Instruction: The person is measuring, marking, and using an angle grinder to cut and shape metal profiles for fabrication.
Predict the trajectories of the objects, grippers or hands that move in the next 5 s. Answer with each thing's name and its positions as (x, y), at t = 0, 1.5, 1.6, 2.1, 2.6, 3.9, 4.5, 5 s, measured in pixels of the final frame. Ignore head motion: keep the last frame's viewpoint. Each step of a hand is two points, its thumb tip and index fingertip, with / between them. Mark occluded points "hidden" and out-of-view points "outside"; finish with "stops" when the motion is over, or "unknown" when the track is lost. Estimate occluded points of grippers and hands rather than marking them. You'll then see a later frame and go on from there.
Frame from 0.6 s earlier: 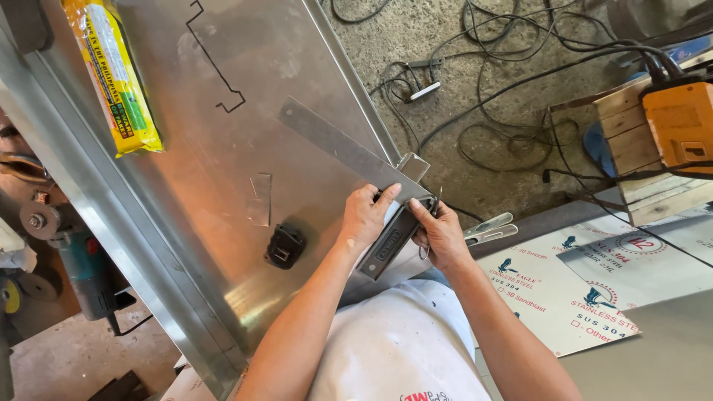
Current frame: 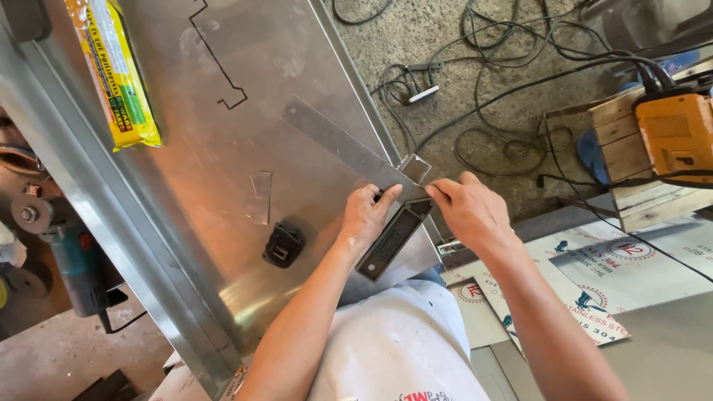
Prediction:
steel try square with black handle: (379, 174) (378, 175) (377, 175) (412, 186) (446, 113) (343, 113) (307, 150) (307, 150)
long stainless steel channel profile: (362, 247) (362, 248) (362, 250) (333, 260) (321, 283) (300, 299) (284, 284) (277, 259)
thin metal scriber: (427, 190) (448, 211) (459, 200) (457, 231) (496, 184) (388, 124) (333, 258) (328, 277)
left hand: (399, 189)/(391, 194) (398, 190)/(387, 198) (400, 191)/(388, 198) (402, 216)/(392, 200) (377, 235)/(351, 207) (337, 243)/(307, 223) (287, 240)/(275, 213) (238, 232)/(229, 195)
right hand: (433, 188)/(438, 182) (445, 199)/(465, 210) (447, 209)/(457, 216) (438, 228)/(438, 230) (473, 151)/(478, 153) (375, 139)/(392, 148) (333, 262)/(334, 256) (318, 295)/(314, 275)

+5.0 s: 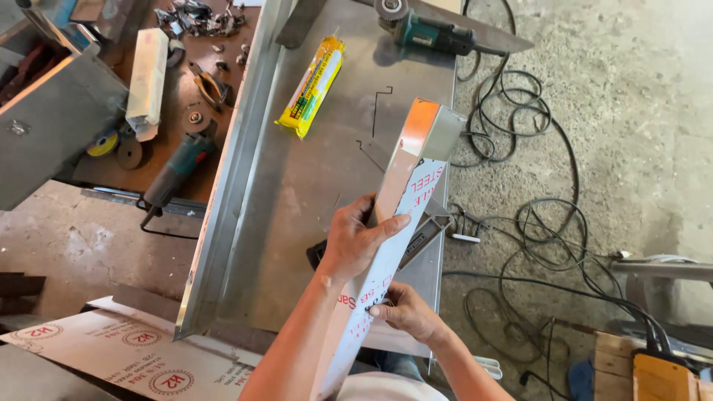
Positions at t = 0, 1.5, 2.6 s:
long stainless steel channel profile: (377, 262) (368, 371) (304, 343)
thin metal scriber: (381, 304) (399, 371) (355, 346)
left hand: (405, 222)/(398, 201) (208, 372)/(251, 334) (189, 345)/(216, 317)
right hand: (372, 310)/(364, 298) (388, 398)/(402, 376) (344, 363)/(360, 362)

